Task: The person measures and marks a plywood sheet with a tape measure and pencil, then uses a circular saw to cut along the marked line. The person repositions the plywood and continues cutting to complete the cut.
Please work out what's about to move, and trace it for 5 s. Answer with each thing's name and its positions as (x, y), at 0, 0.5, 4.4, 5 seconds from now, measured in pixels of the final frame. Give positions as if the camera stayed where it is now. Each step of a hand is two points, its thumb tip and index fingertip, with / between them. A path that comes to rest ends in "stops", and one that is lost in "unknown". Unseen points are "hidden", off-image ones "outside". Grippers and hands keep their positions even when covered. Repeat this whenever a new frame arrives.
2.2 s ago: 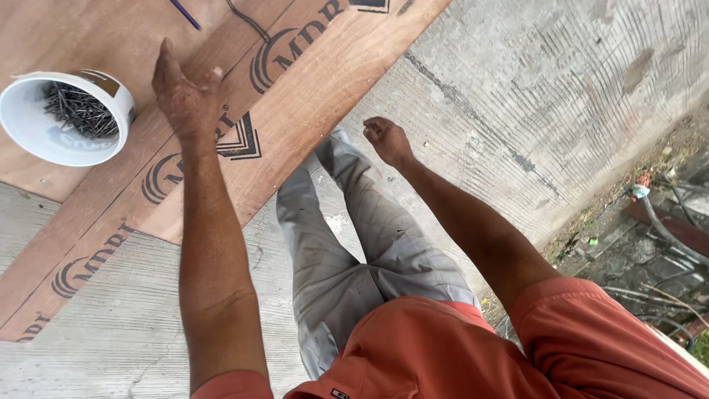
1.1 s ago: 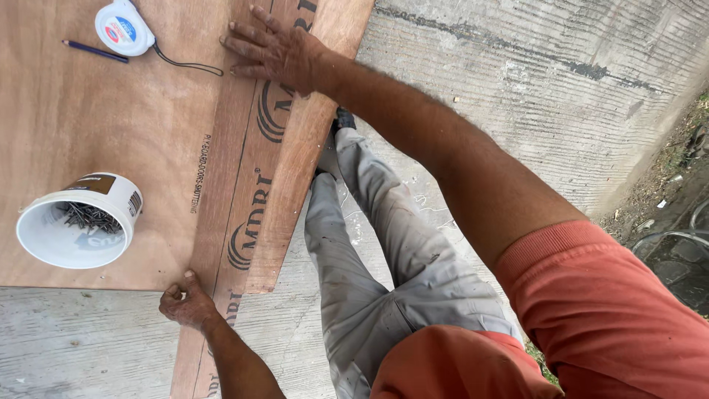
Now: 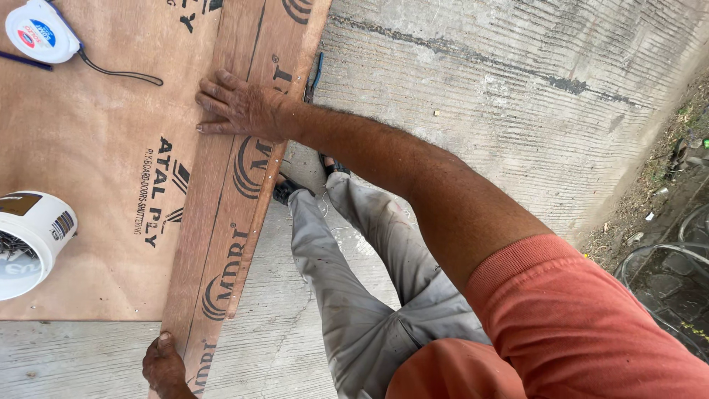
long plywood strip marked MDRI: (227, 194) (234, 182) (210, 369) (240, 238)
left hand: (167, 322)/(163, 336) (168, 305)/(158, 322) (156, 315)/(163, 305) (184, 276)/(160, 268)
right hand: (263, 142)/(199, 129) (261, 137)/(201, 144) unknown

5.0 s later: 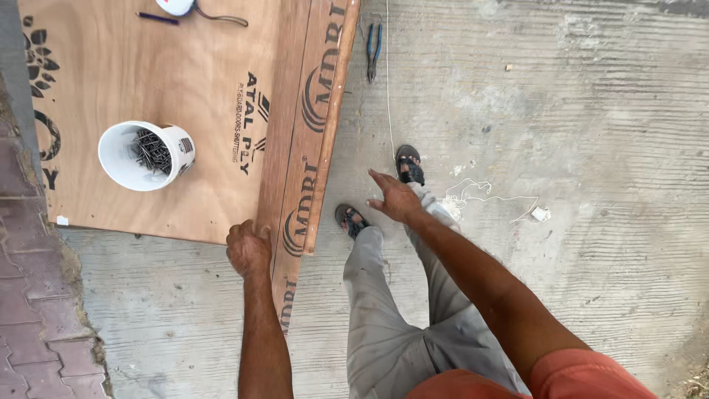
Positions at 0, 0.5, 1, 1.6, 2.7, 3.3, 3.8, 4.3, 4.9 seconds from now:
long plywood strip marked MDRI: (299, 139) (292, 119) (308, 104) (317, 22) outside stops
blue circular saw with wooden base: hidden hidden outside outside outside outside outside outside (431, 7)
left hand: (269, 228)/(251, 221) (304, 143)/(281, 108) (300, 130)/(289, 106) outside outside outside outside outside outside
right hand: (368, 204)/(372, 167) (431, 205)/(432, 179) (488, 135)/(484, 115) outside outside outside unknown

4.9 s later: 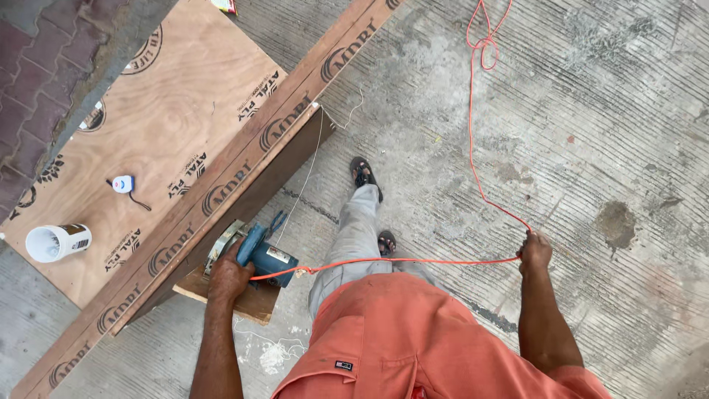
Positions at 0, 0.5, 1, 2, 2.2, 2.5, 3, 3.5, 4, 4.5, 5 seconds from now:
blue circular saw with wooden base: (246, 264) (232, 314) (148, 302) (141, 236) (131, 236) (126, 229) stops
orange power cord: (487, 233) (456, 214) (414, 180) (414, 180) (414, 180) (414, 180) (414, 180) (414, 180) (414, 180) (453, 74) outside
left hand: (250, 262)/(241, 236) (223, 317)/(212, 293) (150, 290)/(137, 275) (174, 214)/(168, 211) (169, 209)/(161, 205) (239, 198)/(233, 196) (378, 104)/(374, 102) (444, 28)/(435, 33) outside unknown
right hand: (531, 225)/(525, 226) (439, 257)/(446, 256) (331, 269)/(335, 257) (371, 321)/(381, 309) (381, 310)/(391, 299) (427, 270)/(430, 256) (532, 126)/(534, 121) (614, 66)/(612, 69) outside outside outside

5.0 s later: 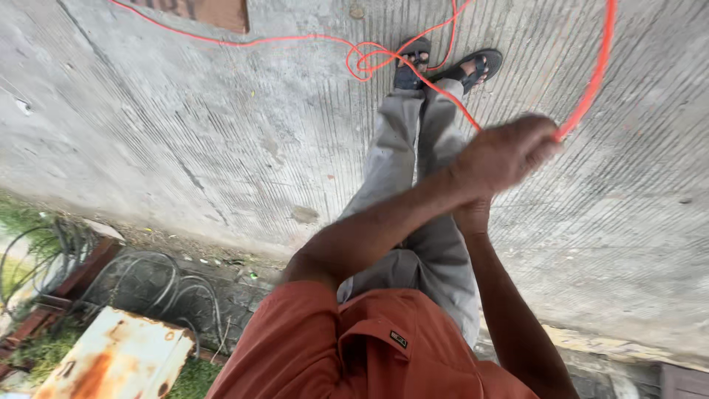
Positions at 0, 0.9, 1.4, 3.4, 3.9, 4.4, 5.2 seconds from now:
orange power cord: (432, 86) outside hidden hidden hidden outside outside
left hand: (556, 150)/(551, 136) (589, 107)/(582, 86) (336, 94)/(339, 89) unknown

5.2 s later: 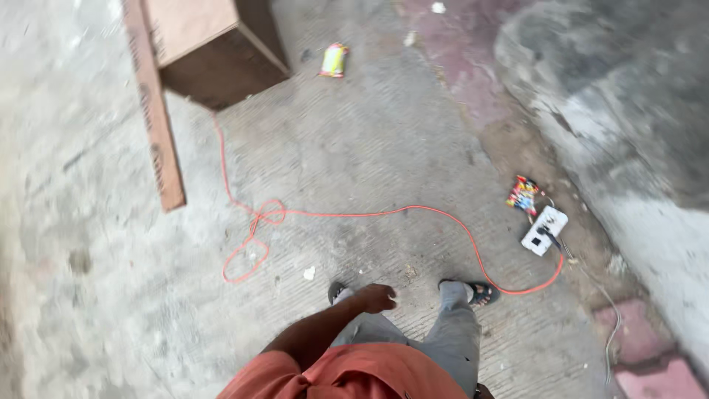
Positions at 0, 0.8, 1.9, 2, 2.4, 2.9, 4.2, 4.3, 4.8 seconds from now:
left hand: (400, 303)/(397, 293) (185, 377)/(188, 381) (51, 320)/(59, 322) (63, 300)/(71, 302) (2, 230)/(13, 232) outside/(1, 164) outside outside outside
right hand: (459, 355)/(472, 349) (258, 262)/(265, 250) (105, 232)/(114, 226) (110, 210)/(120, 204) (35, 142)/(44, 136) (61, 103)/(76, 99) outside outside outside

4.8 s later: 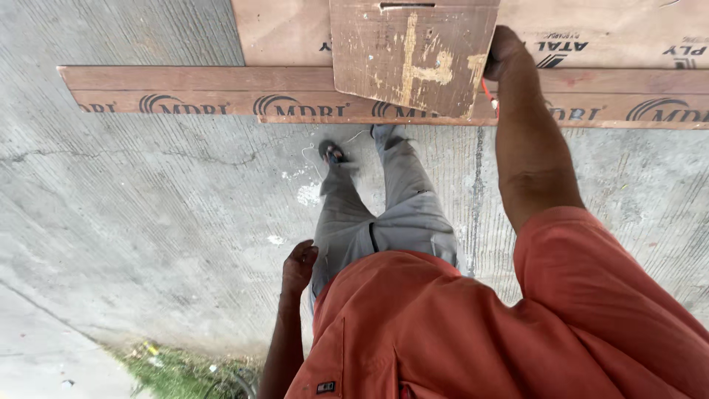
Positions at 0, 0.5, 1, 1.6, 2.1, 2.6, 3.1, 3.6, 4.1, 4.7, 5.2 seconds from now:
blue circular saw with wooden base: (415, 55) (420, 90) (385, 213) (365, 272) (320, 292) (313, 313) (322, 313) (326, 301) (322, 304) (320, 284) (317, 279)
left hand: (315, 251)/(312, 243) (289, 202)/(288, 193) (362, 110)/(366, 122) (359, 150)/(357, 129) (338, 210)/(336, 181) (325, 249)/(335, 214) (289, 296)/(296, 269) (329, 221)/(340, 194) (304, 260)/(319, 236) (283, 225)/(303, 209) (275, 240)/(286, 241)
right hand: (472, 16)/(455, 25) (461, 98)/(509, 59) (395, 252)/(421, 225) (343, 326)/(360, 312) (281, 338)/(297, 326) (272, 344)/(295, 333) (278, 346)/(296, 336) (282, 340)/(300, 330) (285, 338)/(308, 327) (284, 327)/(305, 308) (296, 320)/(313, 293)

